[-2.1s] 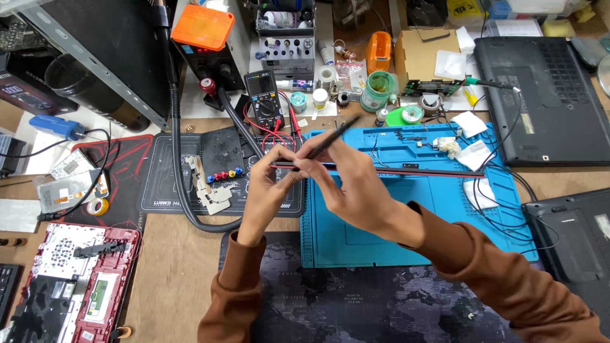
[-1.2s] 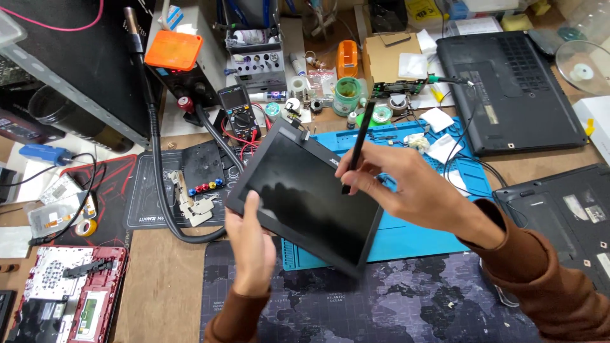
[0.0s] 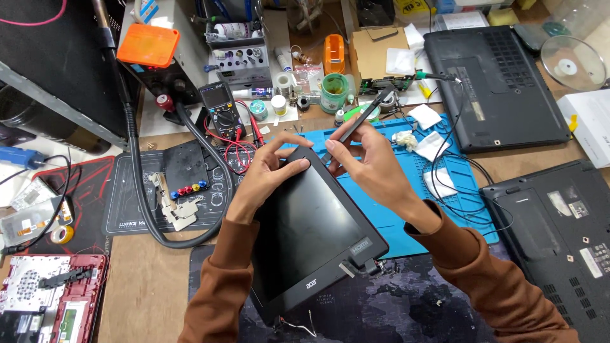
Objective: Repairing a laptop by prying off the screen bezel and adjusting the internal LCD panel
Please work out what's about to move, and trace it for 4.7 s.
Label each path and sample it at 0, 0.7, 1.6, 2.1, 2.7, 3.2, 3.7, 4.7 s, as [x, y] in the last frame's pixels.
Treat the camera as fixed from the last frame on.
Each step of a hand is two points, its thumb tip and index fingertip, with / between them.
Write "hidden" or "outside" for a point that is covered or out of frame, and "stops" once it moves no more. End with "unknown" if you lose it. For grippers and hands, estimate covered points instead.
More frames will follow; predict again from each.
Acer laptop screen assembly: [305, 232] [305, 231] [297, 222] [297, 222] [295, 217] [292, 210] [291, 207] [290, 204]
black pry tool: [356, 126] [351, 131] [361, 127] [357, 125] [365, 130] [376, 131] [383, 134] [380, 125]
left hand: [307, 160]/[308, 140] [307, 159]/[308, 141] [291, 148]/[289, 128] [293, 148]/[289, 129] [282, 143]/[276, 123] [275, 139]/[269, 128] [274, 136]/[266, 119] [269, 132]/[260, 116]
right hand: [330, 142]/[330, 139] [328, 143]/[329, 140] [334, 151]/[332, 145] [330, 148]/[328, 142] [342, 156]/[340, 151] [348, 161]/[350, 162] [353, 159]/[350, 152] [354, 151]/[351, 146]

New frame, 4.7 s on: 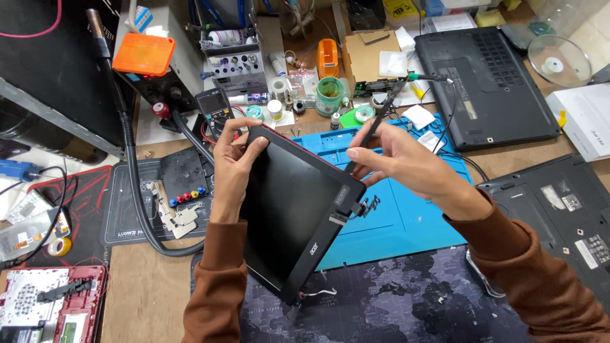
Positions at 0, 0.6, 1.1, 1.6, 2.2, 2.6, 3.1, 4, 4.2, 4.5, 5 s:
Acer laptop screen assembly: [289, 208] [283, 202] [288, 205] [294, 206] [289, 199] [301, 203] [316, 215] [320, 230] [317, 230] [318, 230] [324, 225]
black pry tool: [375, 127] [385, 119] [378, 118] [381, 125] [393, 118] [407, 104] [407, 114] [380, 110] [374, 105] [373, 110] [378, 116]
left hand: [266, 137]/[257, 121] [252, 133]/[243, 118] [259, 135]/[249, 120] [273, 136]/[264, 120] [252, 127]/[241, 114] [260, 131]/[244, 119] [265, 149]/[255, 139] [273, 172]/[265, 165] [274, 173]/[266, 163] [284, 171]/[281, 156] [334, 142]/[327, 120]
right hand: [350, 153]/[347, 148] [358, 147]/[355, 141] [356, 148]/[353, 145] [357, 157]/[355, 153] [365, 134]/[364, 129] [380, 114]/[381, 113] [379, 119]/[383, 117] [349, 123]/[352, 120] [342, 118]/[345, 116] [342, 119]/[344, 119] [350, 123]/[351, 122]

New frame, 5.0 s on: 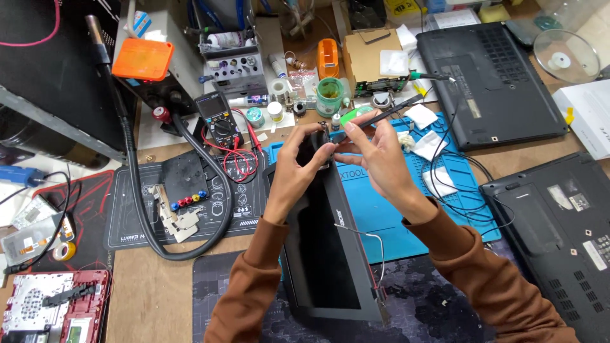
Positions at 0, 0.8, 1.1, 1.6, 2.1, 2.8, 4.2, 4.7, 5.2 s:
Acer laptop screen assembly: [324, 229] [374, 219] [364, 226] [357, 229] [360, 233] [355, 234] [354, 233] [357, 232] [361, 226]
black pry tool: [377, 117] [366, 108] [337, 119] [301, 133] [291, 144] [273, 147] [302, 148] [305, 137] [327, 130]
left hand: [333, 145]/[326, 123] [267, 134]/[289, 126] [283, 161]/[271, 146] [276, 175]/[258, 157] [277, 176]/[262, 159] [275, 175]/[259, 157] [279, 171]/[263, 152] [280, 170]/[265, 151] [293, 165]/[267, 146]
right hand: [349, 125]/[350, 123] [333, 134]/[332, 129] [306, 148]/[306, 144] [280, 159]/[278, 152] [276, 166]/[278, 165] [265, 166]/[276, 166] [290, 168]/[289, 170] [292, 166]/[295, 166] [310, 164]/[313, 164]

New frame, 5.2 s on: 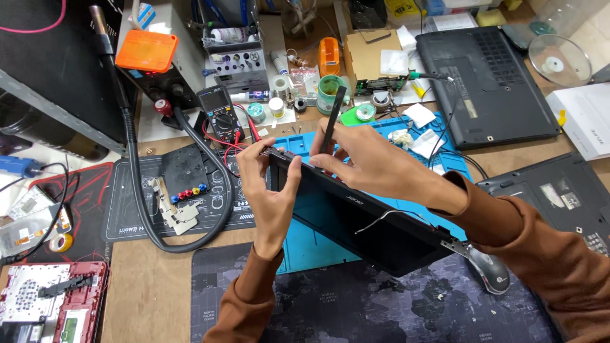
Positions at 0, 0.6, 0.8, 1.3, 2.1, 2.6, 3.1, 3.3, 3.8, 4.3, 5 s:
Acer laptop screen assembly: [362, 217] [328, 173] [322, 176] [320, 178] [323, 177] [327, 177] [323, 172] stops
black pry tool: [332, 122] [375, 116] [363, 119] [315, 133] [337, 117] [343, 109] [368, 103] [373, 103] [376, 98] [398, 109] [398, 94]
left hand: [296, 157]/[271, 138] [262, 142]/[237, 131] [258, 151]/[229, 143] [266, 164]/[286, 155] [313, 174]/[313, 158] [333, 171]/[328, 158] [359, 169]/[353, 153] [364, 164]/[361, 147] [364, 162]/[359, 149] [370, 162]/[368, 146] [380, 157]/[379, 144]
right hand: [313, 155]/[317, 156] [349, 157]/[348, 151] [333, 150]/[331, 143] [296, 158]/[295, 152] [332, 150]/[341, 151] [334, 146]/[336, 150] [356, 138]/[357, 140] [362, 131]/[361, 135] [365, 129]/[368, 134] [384, 136]/[378, 132] [387, 127]/[380, 125]

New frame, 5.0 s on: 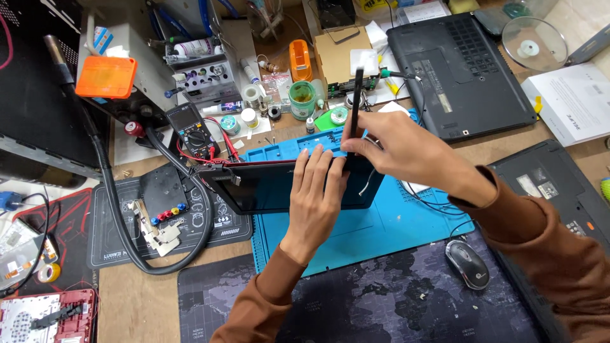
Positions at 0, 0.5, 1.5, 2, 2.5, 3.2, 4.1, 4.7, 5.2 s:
Acer laptop screen assembly: [294, 187] [294, 185] [294, 189] [294, 188] [294, 185] [291, 185] [300, 168] [324, 218] [325, 238]
black pry tool: [356, 107] [420, 89] [406, 112] [409, 108] [404, 123] [419, 101] [417, 145] [384, 132] [357, 110]
left hand: [347, 169]/[343, 156] [362, 172]/[343, 160] [348, 167]/[344, 163] [364, 173]/[344, 166] [364, 168]/[343, 161] [361, 174]/[344, 159] [336, 144]/[327, 127] [303, 172]/[289, 158] [304, 189]/[289, 175]
right hand: [348, 141]/[342, 138] [378, 124]/[375, 120] [371, 145]/[372, 137] [380, 141]/[379, 139] [374, 147]/[375, 142] [392, 117]/[394, 121] [382, 157]/[369, 158] [362, 163]/[355, 178] [331, 131]/[329, 124]

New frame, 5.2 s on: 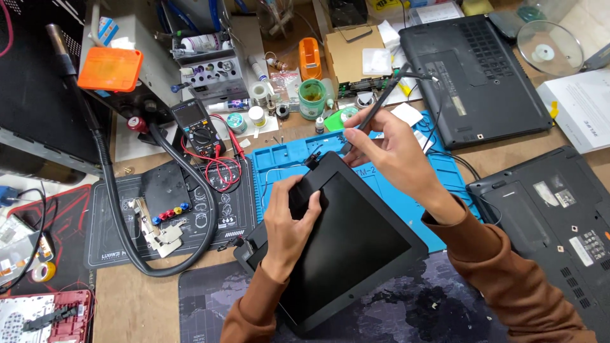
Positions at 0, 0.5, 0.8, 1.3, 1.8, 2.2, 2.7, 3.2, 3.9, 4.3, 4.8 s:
Acer laptop screen assembly: [335, 243] [334, 246] [334, 246] [332, 247] [321, 235] [303, 227] [305, 230] [305, 233] [302, 245] [302, 250] [302, 236]
black pry tool: [376, 109] [363, 108] [357, 113] [357, 110] [353, 115] [360, 123] [364, 124] [365, 127] [344, 131] [345, 138] [363, 130]
left hand: [314, 191]/[300, 176] [315, 195]/[300, 179] [315, 195]/[299, 180] [311, 196]/[295, 181] [291, 184]/[274, 173] [271, 177]/[254, 170] [303, 169]/[289, 141] [318, 167]/[311, 151] [321, 176]/[314, 162] [326, 184]/[319, 170] [314, 167]/[306, 155]
right hand: [348, 131]/[344, 123] [336, 138]/[334, 130] [332, 140]/[332, 134] [330, 138]/[331, 131] [329, 140]/[330, 134] [336, 142]/[336, 137] [335, 142]/[336, 139] [338, 144]/[338, 140] [328, 154]/[327, 149] [329, 160]/[329, 158] [344, 151]/[344, 146]

